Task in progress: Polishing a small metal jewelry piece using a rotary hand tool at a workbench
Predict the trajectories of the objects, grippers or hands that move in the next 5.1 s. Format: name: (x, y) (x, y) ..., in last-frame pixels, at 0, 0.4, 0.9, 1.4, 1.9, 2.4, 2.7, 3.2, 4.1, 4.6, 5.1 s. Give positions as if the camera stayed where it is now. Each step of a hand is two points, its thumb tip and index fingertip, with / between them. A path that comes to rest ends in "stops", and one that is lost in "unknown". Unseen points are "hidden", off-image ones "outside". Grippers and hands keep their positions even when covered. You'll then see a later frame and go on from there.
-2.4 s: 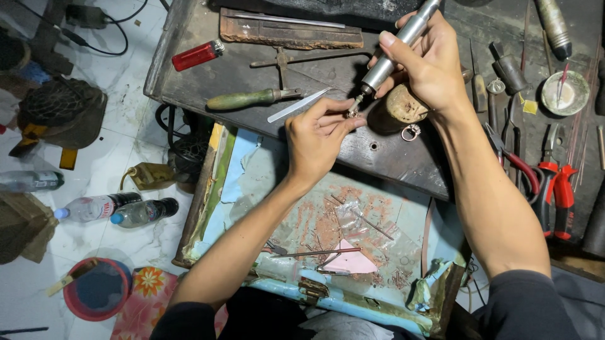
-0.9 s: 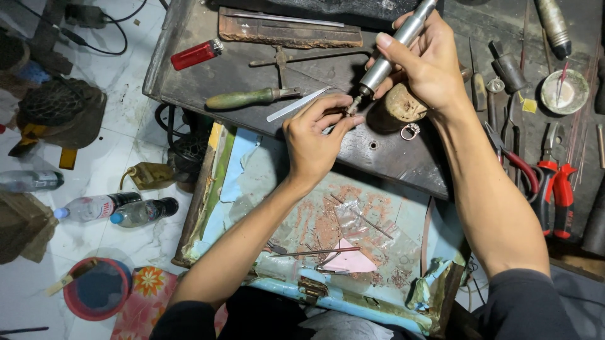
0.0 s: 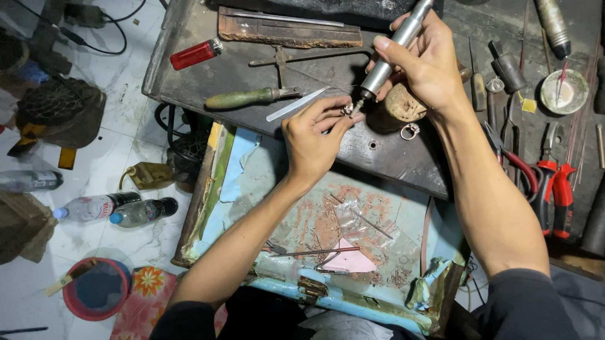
left hand: (357, 117)/(348, 102) (356, 117)/(352, 100) (359, 117)/(353, 102) (364, 119)/(353, 99) (360, 117)/(347, 96) (353, 116)/(347, 97) (359, 115)/(348, 97) (360, 116)/(349, 98) (359, 117)/(350, 100) (354, 115)/(346, 99) (353, 118)/(337, 96)
right hand: (377, 43)/(394, 28) (378, 41)/(396, 28) (378, 39)/(397, 27) (380, 37)/(400, 26) (380, 39)/(399, 27) (379, 41)/(398, 26) (381, 37)/(400, 25) (381, 38)/(401, 27) (381, 37)/(401, 29) (380, 38)/(400, 30) (388, 29)/(398, 23)

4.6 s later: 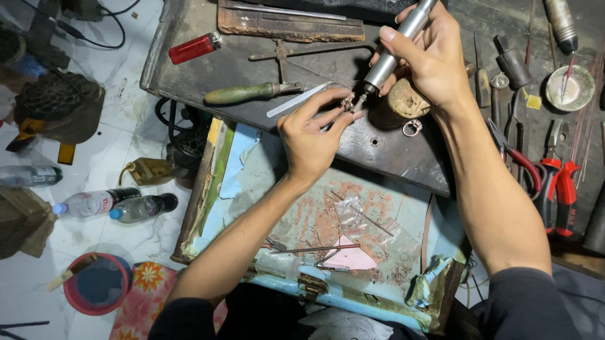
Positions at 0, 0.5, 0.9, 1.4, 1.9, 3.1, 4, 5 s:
left hand: (356, 111)/(348, 94) (355, 114)/(339, 91) (349, 114)/(345, 104) (349, 116)/(343, 114) (351, 117)/(348, 114) (350, 118)/(345, 92) (347, 115)/(349, 96) (350, 117)/(355, 98)
right hand: (383, 31)/(404, 23) (392, 23)/(402, 17) (391, 24)/(399, 18) (391, 24)/(400, 17) (389, 23)/(399, 19) (385, 41)/(397, 15) stops

